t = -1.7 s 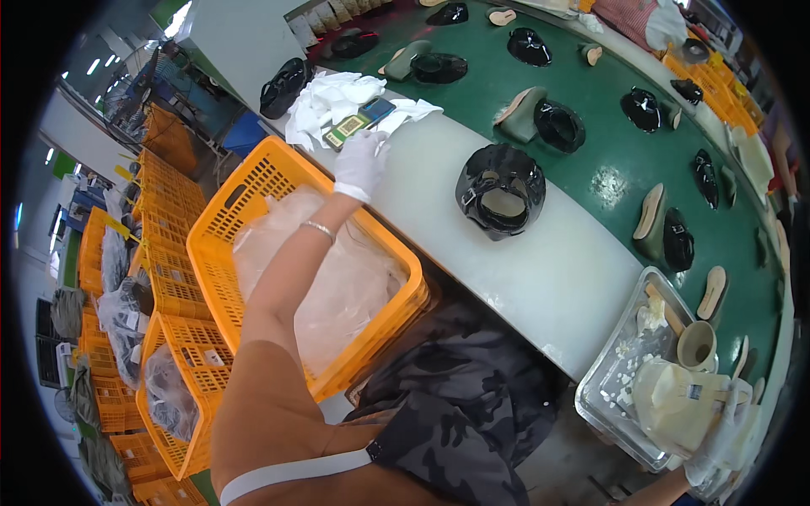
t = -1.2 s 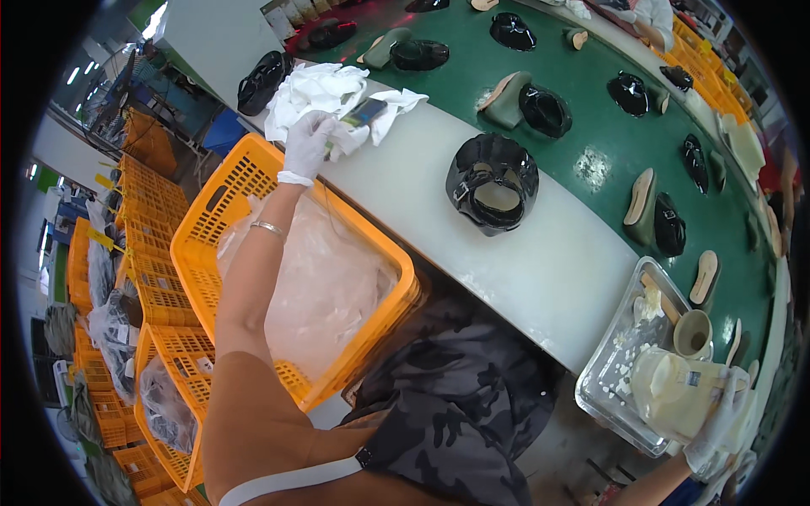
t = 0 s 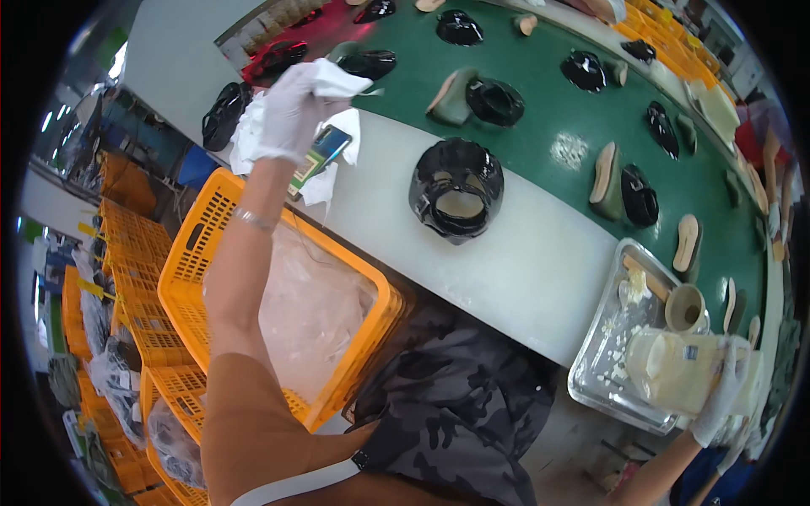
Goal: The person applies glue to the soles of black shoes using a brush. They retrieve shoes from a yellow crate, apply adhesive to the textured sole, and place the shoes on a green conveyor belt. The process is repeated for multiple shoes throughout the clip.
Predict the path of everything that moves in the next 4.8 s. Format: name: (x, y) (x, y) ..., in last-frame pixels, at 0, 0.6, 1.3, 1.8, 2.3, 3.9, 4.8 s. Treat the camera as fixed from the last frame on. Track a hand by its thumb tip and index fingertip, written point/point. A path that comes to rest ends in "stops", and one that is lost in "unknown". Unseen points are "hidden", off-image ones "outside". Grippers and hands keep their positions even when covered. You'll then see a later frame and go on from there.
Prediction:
glossy black shoe upper: (456, 188) (456, 188) (456, 188) (456, 188) (456, 188) (439, 176) (440, 179)
small white paper scrap: (339, 81) hidden hidden hidden hidden (589, 321) (589, 321)
left hand: (315, 67)/(328, 68) (543, 387)/(550, 385) (525, 377)/(528, 380) (530, 357)/(533, 352) (516, 390)/(517, 383) (405, 179)/(413, 159) (401, 181)/(415, 160)
right hand: (732, 346)/(732, 338) (734, 329)/(730, 331) (725, 333)/(723, 333) (722, 329)/(721, 330) (722, 336)/(722, 334) stops

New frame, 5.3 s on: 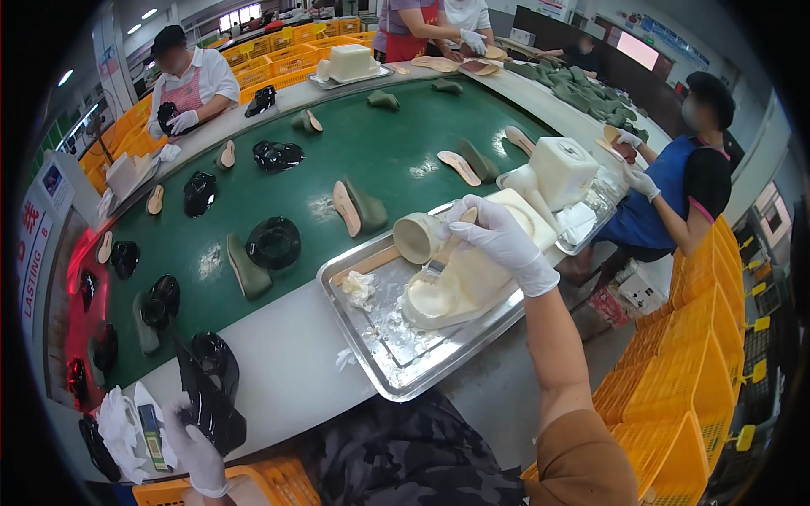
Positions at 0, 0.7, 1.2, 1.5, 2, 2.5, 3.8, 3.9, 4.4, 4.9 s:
wooden-handled glue brush: (445, 252) (449, 286) (448, 295) (426, 288) (442, 298) (451, 299) (427, 306) (428, 321) (418, 335) (412, 355)
glossy black shoe upper: (209, 402) (327, 376) (378, 365) (401, 370) (397, 372) (384, 378) (355, 347) (360, 340) (367, 361) (356, 374)
left hand: (196, 417)/(189, 399) (313, 395)/(317, 374) (362, 374)/(372, 359) (389, 374)/(403, 366) (389, 380)/(401, 367) (378, 392)/(384, 371) (346, 368)/(359, 360) (330, 361)/(353, 353) (356, 365)/(344, 339) (342, 370)/(326, 348)
right hand: (454, 224)/(453, 225) (451, 293)/(447, 280) (473, 285)/(463, 281) (481, 289)/(453, 280) (471, 297)/(459, 290) (485, 279)/(470, 274) (458, 279)/(453, 273) (451, 287)/(446, 283) (439, 304)/(435, 291) (436, 311)/(433, 303)

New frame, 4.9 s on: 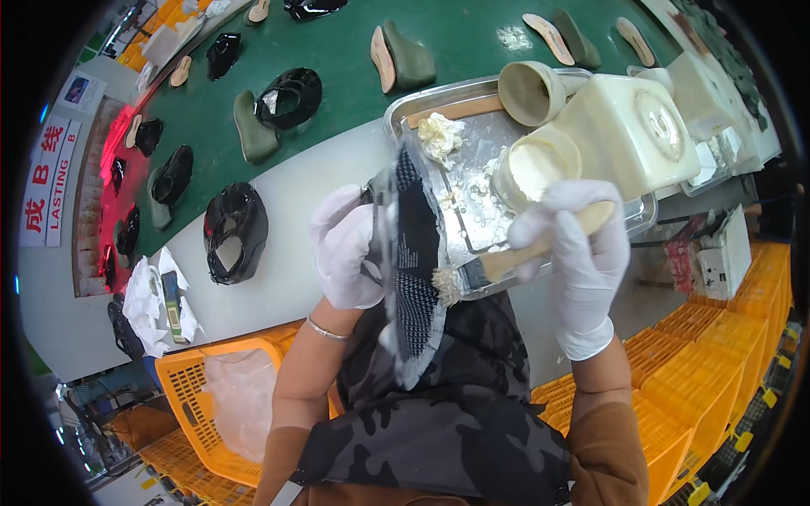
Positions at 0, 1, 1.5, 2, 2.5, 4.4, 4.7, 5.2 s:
wooden-handled glue brush: (506, 261) (600, 93) (590, 119) (583, 120) (581, 116) (570, 182) (555, 169) (555, 205)
glossy black shoe upper: (413, 259) (346, 98) (427, 16) (404, 43) stops
glossy black shoe upper: (235, 233) (235, 233) (235, 233) (235, 233) (238, 233) (429, 264) (443, 268) (440, 274)
left hand: (395, 245)/(379, 214) (337, 137)/(343, 124) (429, 32)/(419, 30) (390, 47)/(391, 37) (215, 256)/(212, 234) (409, 259)/(447, 250) (428, 258)/(466, 254) (437, 266)/(470, 253)
right hand: (562, 206)/(558, 191) (632, 68)/(629, 60) (608, 93)/(607, 86) (602, 94)/(603, 85) (598, 83)/(598, 82) (611, 172)/(600, 163) (631, 219)/(590, 181) (557, 229)/(560, 213)

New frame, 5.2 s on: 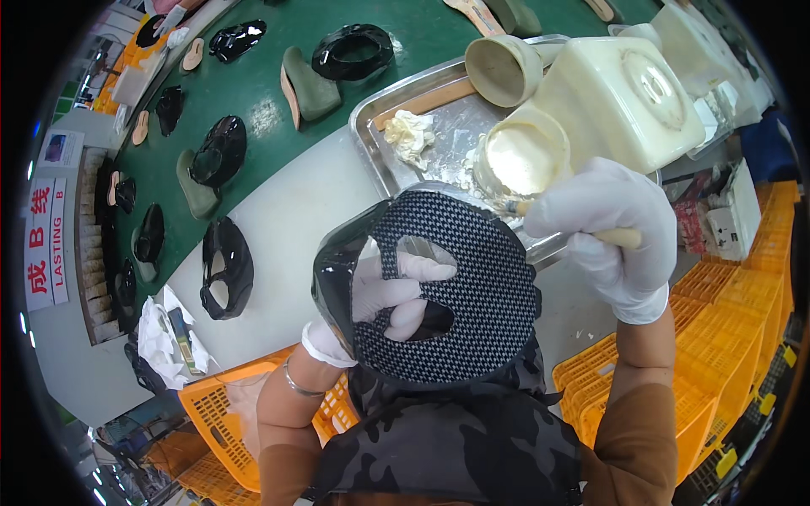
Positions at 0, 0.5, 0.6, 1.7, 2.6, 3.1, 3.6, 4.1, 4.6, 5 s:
wooden-handled glue brush: (534, 210) (546, 203) (535, 199) (520, 152) (484, 242) (453, 269) (467, 329) (534, 146) (588, 100) (594, 99)
glossy black shoe upper: (428, 285) (404, 287) (405, 289) (369, 251) (372, 335) (380, 342) (367, 334) (329, 219) (416, 0) (508, 8)
left hand: (416, 285)/(452, 264) (390, 290)/(408, 253) (390, 294)/(407, 253) (355, 294)/(341, 244) (374, 340)/(372, 295) (360, 315)/(358, 292) (349, 309)/(345, 277) (290, 241)/(291, 200) (421, 12)/outside outside
right hand: (539, 238)/(541, 219) (612, 213)/(597, 182) (607, 205)/(590, 175) (646, 153)/(627, 115) (565, 205)/(556, 176) (493, 259)/(505, 213) (510, 291)/(515, 269) (582, 126)/(591, 99) (606, 75)/(601, 67) (597, 101)/(591, 90)

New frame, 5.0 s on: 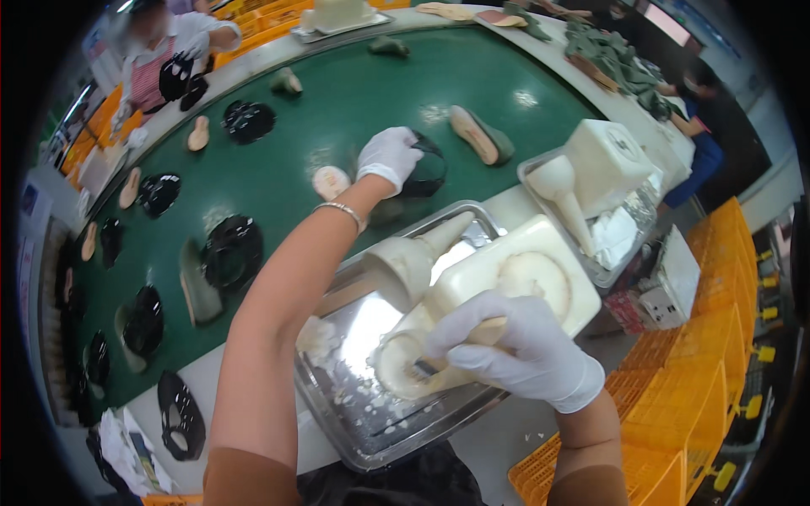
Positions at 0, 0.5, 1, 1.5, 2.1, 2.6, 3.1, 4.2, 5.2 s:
wooden-handled glue brush: (449, 350) (445, 344) (440, 333) (431, 323) (414, 378) (423, 407) (380, 418) (402, 436) (378, 443)
glossy black shoe upper: (419, 164) (387, 182) stops
glossy black shoe upper: (181, 415) (181, 415) (181, 415) (171, 434) (224, 448) (316, 446) (356, 452) (314, 434) (287, 415)
left hand: (418, 152)/(411, 142) (286, 250)/(287, 229) (169, 427)/(165, 412) (165, 447)/(161, 433) (195, 454)/(204, 428) (303, 442)/(327, 432) (349, 454)/(365, 444) (294, 451)/(299, 413) (286, 450)/(286, 414)
right hand: (451, 354)/(449, 339) (444, 330)/(445, 321) (453, 295)/(454, 294) (447, 281)/(448, 284) (417, 383)/(412, 377) (470, 414)/(458, 388) (398, 447)/(390, 433) (458, 435)/(442, 405) (409, 423)/(408, 409)

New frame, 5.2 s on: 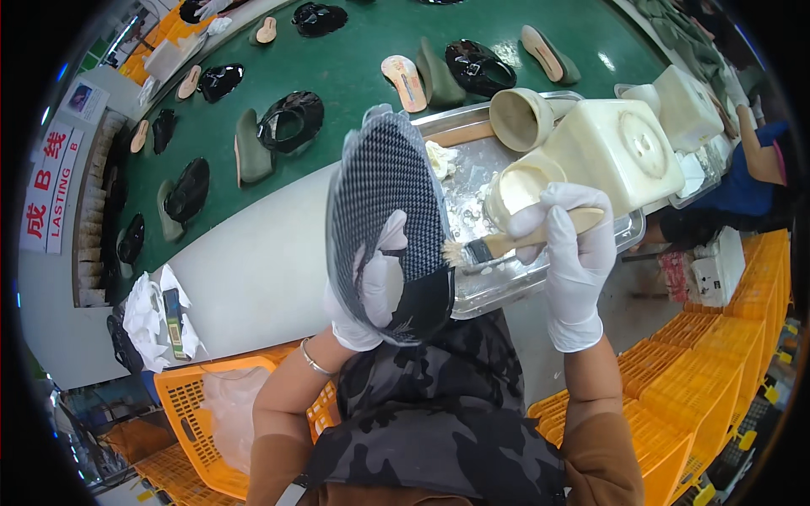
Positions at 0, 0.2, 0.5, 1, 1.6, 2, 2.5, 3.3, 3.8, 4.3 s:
wooden-handled glue brush: (509, 242) (519, 213) (507, 255) (497, 291) (503, 208) (550, 225) (555, 232) stops
glossy black shoe upper: (390, 228) (415, 256) (417, 266) (400, 279) (400, 264) (321, 199) (298, 224) (336, 254) (496, 87) (587, 8)
left hand: (382, 263)/(392, 223) (383, 254)/(400, 231) (377, 247)/(399, 250) (358, 268)/(363, 232) (351, 261)/(349, 218) (325, 228)/(300, 192) (309, 251)/(279, 219) (356, 295)/(333, 257) (356, 225)/(345, 191) (347, 232)/(330, 196)
right hand: (551, 213)/(553, 197) (569, 198)/(579, 173) (547, 221)/(551, 199) (548, 249)/(547, 237) (535, 219)/(552, 204) (573, 243)/(574, 230) (563, 307)/(556, 297) (423, 293)/(410, 315) (596, 181)/(550, 170) (638, 29)/(629, 37)

